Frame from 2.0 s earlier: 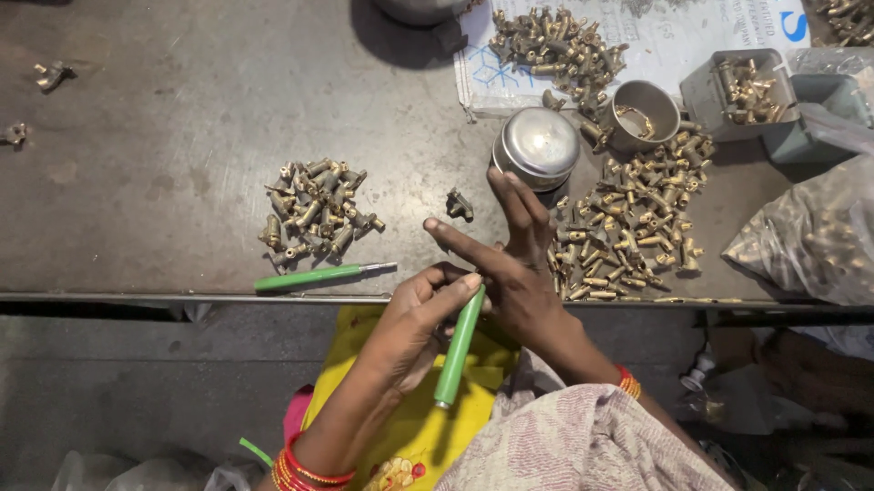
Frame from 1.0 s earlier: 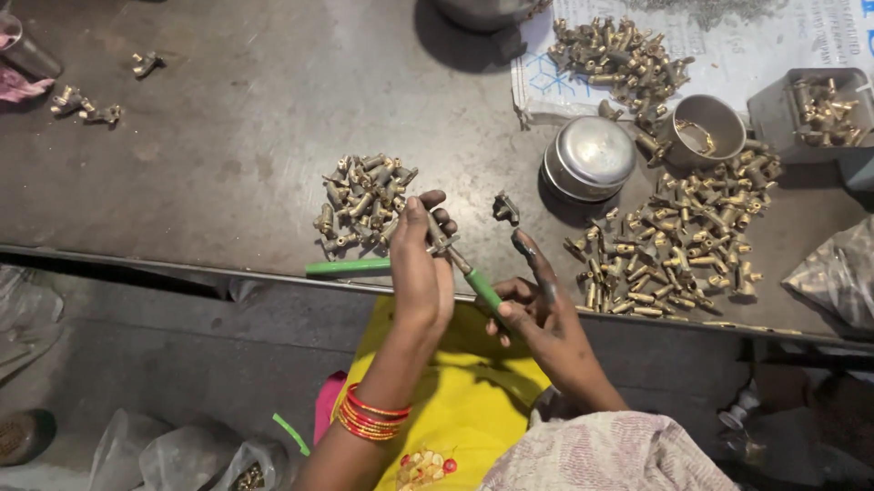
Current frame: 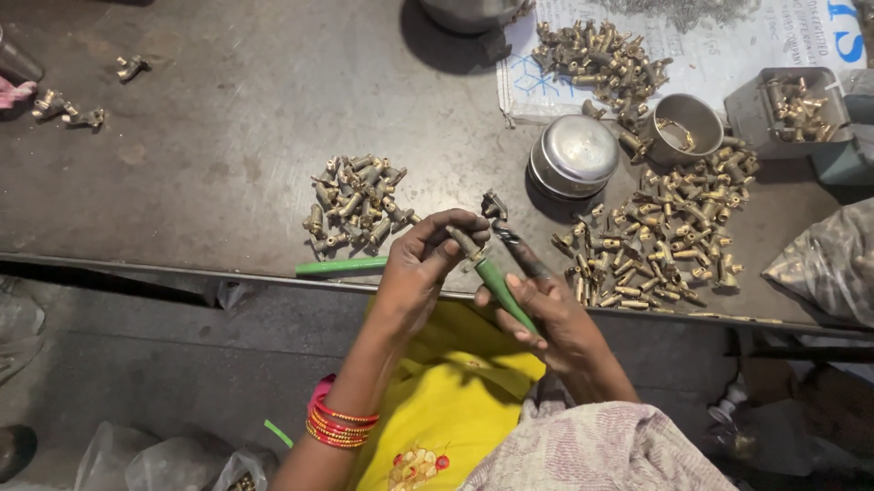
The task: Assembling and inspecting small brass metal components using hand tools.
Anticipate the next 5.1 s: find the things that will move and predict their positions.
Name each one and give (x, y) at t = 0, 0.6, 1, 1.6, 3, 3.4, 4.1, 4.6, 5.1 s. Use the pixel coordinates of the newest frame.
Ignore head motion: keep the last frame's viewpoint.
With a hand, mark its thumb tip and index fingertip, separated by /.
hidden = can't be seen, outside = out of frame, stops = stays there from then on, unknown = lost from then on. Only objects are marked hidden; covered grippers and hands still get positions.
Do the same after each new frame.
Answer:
green-handled tool with tapered metal tip: (497, 285) (493, 271) (491, 269) (461, 119) (516, 273) (515, 285) (520, 285) (490, 306) (501, 349)
small brass valve body: (464, 244) (441, 223) (461, 246) (428, 109) hidden hidden hidden hidden hidden
small brass valve body: (493, 206) (493, 206) (493, 206) (493, 206) (479, 231) (489, 236) (443, 253) hidden hidden
left hand: (461, 243)/(471, 219) (430, 221)/(431, 195) (455, 243)/(461, 221) (413, 246)/(405, 223) (469, 232)/(466, 210) (479, 241)/(468, 215) (443, 255)/(440, 231) (482, 284)/(486, 269) (507, 297)/(516, 304)
right hand: (515, 277)/(500, 240) (508, 280)/(520, 216) (498, 279)/(512, 218) (460, 122)/(458, 65) (519, 285)/(540, 234) (525, 278)/(524, 234) (518, 298)/(551, 237) (508, 319)/(512, 252) (485, 293)/(530, 227)

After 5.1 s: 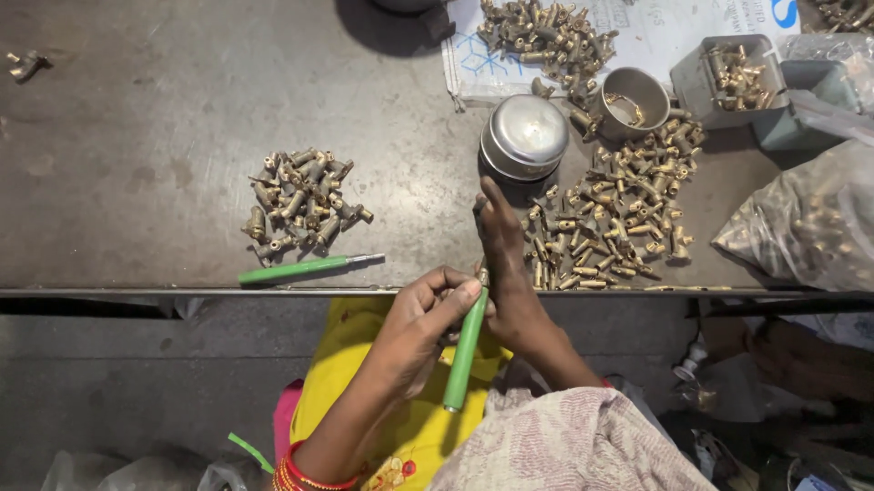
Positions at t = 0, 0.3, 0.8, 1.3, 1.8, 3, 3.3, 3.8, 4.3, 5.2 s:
green-handled tool with tapered metal tip: (467, 341) (463, 336) (454, 305) (457, 295) (458, 280) (485, 301) (488, 272) (496, 259) (487, 253) (481, 252)
small brass valve body: hidden hidden (422, 274) (384, 253) (421, 253) (403, 278) (399, 283) (443, 358) (432, 355) (410, 347)
left hand: (470, 287)/(481, 291) (467, 285)/(477, 293) (450, 267)/(454, 261) (364, 215)/(394, 216) (393, 227)/(420, 227) (318, 198)/(316, 175) (386, 289)/(382, 260) (422, 352)/(444, 341) (414, 359)/(434, 347) (398, 358)/(406, 341)
right hand: (448, 283)/(489, 212) (455, 292)/(492, 198) (467, 278)/(488, 202) (471, 313)/(493, 236) (470, 292)/(497, 219) (505, 291)/(470, 316) (495, 280)/(510, 223) (497, 266)/(519, 219) (491, 260)/(511, 219) (485, 260)/(504, 218)

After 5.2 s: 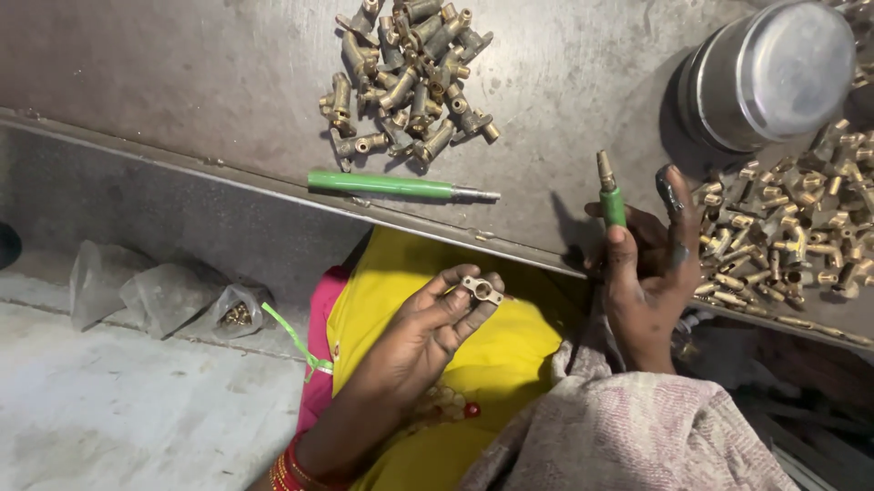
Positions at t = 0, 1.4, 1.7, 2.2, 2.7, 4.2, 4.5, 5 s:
green-handled tool with tapered metal tip: (613, 211) (613, 207) (589, 239) (577, 267) (563, 264) (569, 232) (579, 243) (570, 229)
small brass valve body: (481, 289) (483, 292) (467, 263) (504, 247) (510, 242) (534, 206) (514, 185) (555, 182)
left hand: (462, 293)/(472, 274) (461, 286)/(479, 270) (454, 263)/(469, 238) (490, 230)/(519, 204) (559, 244)/(552, 227) (581, 201)/(573, 192) (519, 118)/(549, 137) (521, 129)/(565, 140)
right hand: (615, 223)/(668, 180) (622, 222)/(674, 166) (585, 252)/(658, 182) (613, 269)/(625, 199) (571, 297)/(618, 199) (586, 275)/(620, 190) (587, 276)/(660, 182) (575, 258)/(662, 170)

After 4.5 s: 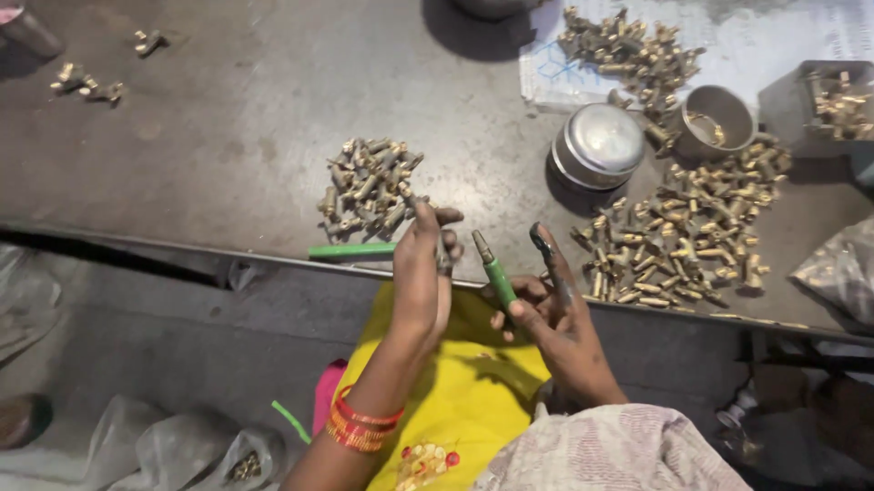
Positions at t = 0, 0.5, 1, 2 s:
small brass valve body: (442, 255) (463, 243) (482, 244) (452, 227)
left hand: (430, 210)/(459, 220) (427, 213)/(462, 216) (462, 230)/(473, 207) (450, 230)/(449, 198)
right hand: (511, 306)/(540, 231) (501, 297)/(536, 222) (524, 284)/(527, 229) (517, 287)/(531, 225)

